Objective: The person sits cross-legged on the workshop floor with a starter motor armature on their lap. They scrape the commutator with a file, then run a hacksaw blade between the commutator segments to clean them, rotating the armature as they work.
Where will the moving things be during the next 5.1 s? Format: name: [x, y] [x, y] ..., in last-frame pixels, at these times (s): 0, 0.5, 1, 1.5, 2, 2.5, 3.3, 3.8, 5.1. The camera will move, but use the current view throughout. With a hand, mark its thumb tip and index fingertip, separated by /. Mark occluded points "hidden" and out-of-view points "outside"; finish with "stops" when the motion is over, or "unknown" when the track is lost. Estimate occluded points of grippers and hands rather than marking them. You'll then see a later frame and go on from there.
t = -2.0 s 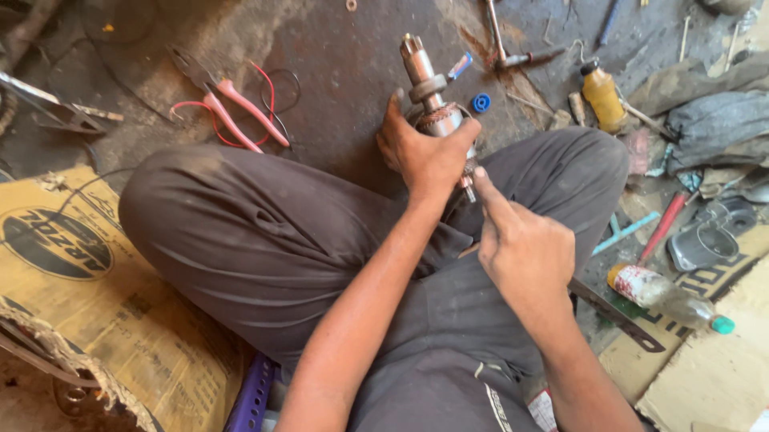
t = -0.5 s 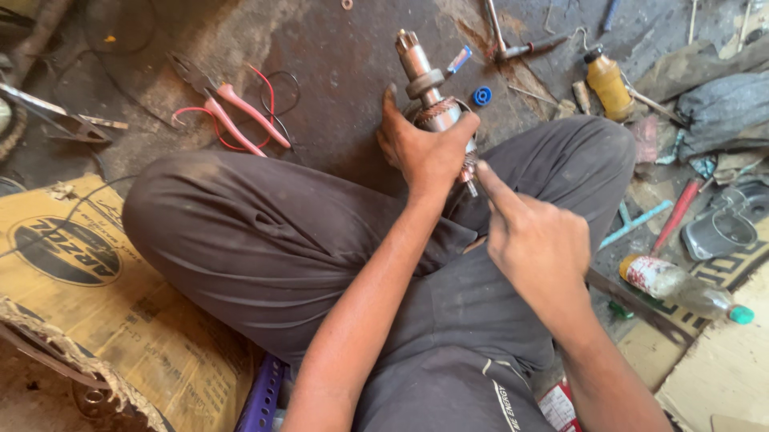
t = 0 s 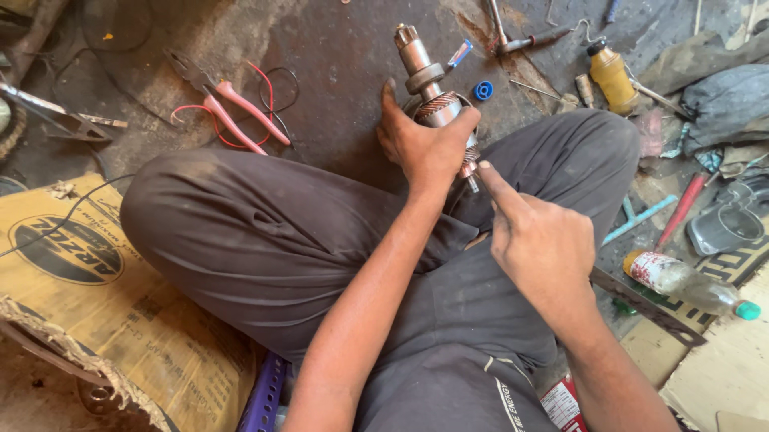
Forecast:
starter motor armature: [439, 110] [434, 107] [428, 109] [430, 107] [428, 109] [430, 108] [427, 101] [429, 109] [439, 76]
wide hacksaw blade: [608, 283] [591, 292] [557, 275] [582, 279] [583, 281] [572, 275] [570, 274] [569, 276] [553, 267]
left hand: [469, 111]/[386, 80] [464, 107]/[383, 79] [457, 108]/[376, 77] [460, 107]/[377, 80] [460, 110]/[377, 82] [458, 110]/[380, 80] [457, 105]/[379, 76] [459, 107]/[377, 75] [465, 80]/[380, 36]
right hand: [496, 206]/[481, 163] [494, 204]/[485, 152] [477, 222]/[462, 191] [497, 200]/[490, 163] [495, 205]/[488, 164] [486, 215]/[475, 157] [482, 209]/[474, 154] [487, 212]/[478, 157] [476, 172]/[476, 132]

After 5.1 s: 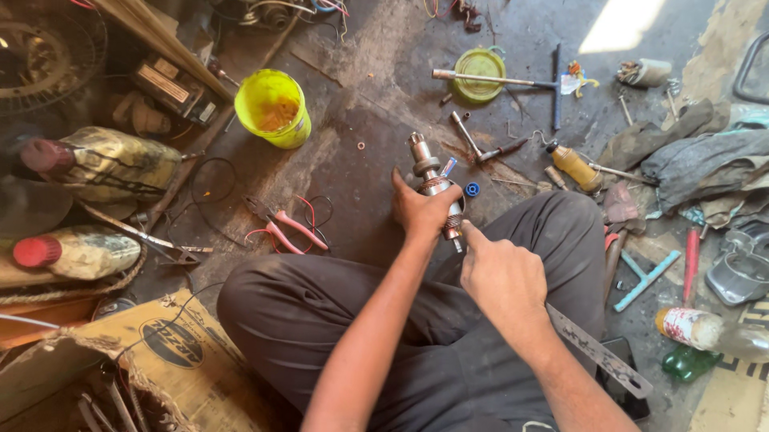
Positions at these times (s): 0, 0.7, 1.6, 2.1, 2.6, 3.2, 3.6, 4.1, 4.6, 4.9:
wide hacksaw blade: [565, 326] [561, 351] [507, 358] [507, 358] [507, 358] [507, 358] [507, 358] [543, 355] [545, 370] [551, 381]
black smartphone: [621, 377] [621, 377] [620, 372] [628, 358] [632, 333] [622, 355] stops
right hand: [472, 251]/[466, 223] [470, 258]/[467, 229] [587, 383]/[642, 347] [596, 356]/[652, 347] [602, 338]/[665, 328] [594, 346]/[647, 347] [482, 311]/[502, 281] [484, 256]/[485, 235] [469, 249]/[473, 233] [469, 248]/[471, 234]

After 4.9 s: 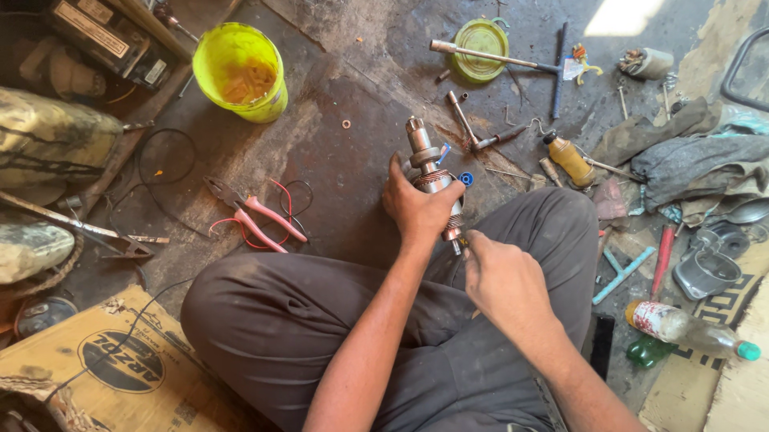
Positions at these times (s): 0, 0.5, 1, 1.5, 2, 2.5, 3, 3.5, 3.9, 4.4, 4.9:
wide hacksaw blade: [543, 389] [538, 378] [525, 369] [522, 366] [520, 371] [515, 367] [499, 367] [490, 364] [525, 358] [528, 387] [534, 396]
right hand: [469, 252]/[471, 235] [463, 247]/[469, 248] [465, 249]/[466, 242] [467, 246]/[467, 245] [464, 247]/[466, 246] [463, 246]/[465, 240] [459, 243]/[462, 241] [456, 235]/[458, 236] [468, 252]/[469, 240] [470, 256]/[473, 234] [467, 260]/[468, 235]

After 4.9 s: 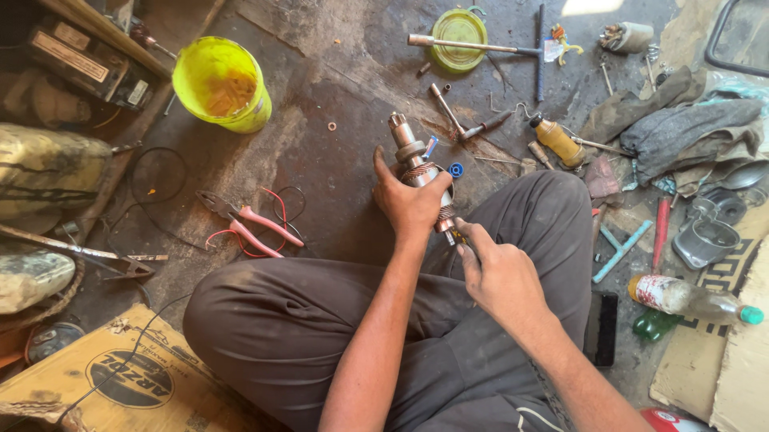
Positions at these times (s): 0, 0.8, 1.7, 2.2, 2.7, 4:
wide hacksaw blade: [541, 378] [550, 382] [543, 369] [530, 382] [530, 370] [537, 344]

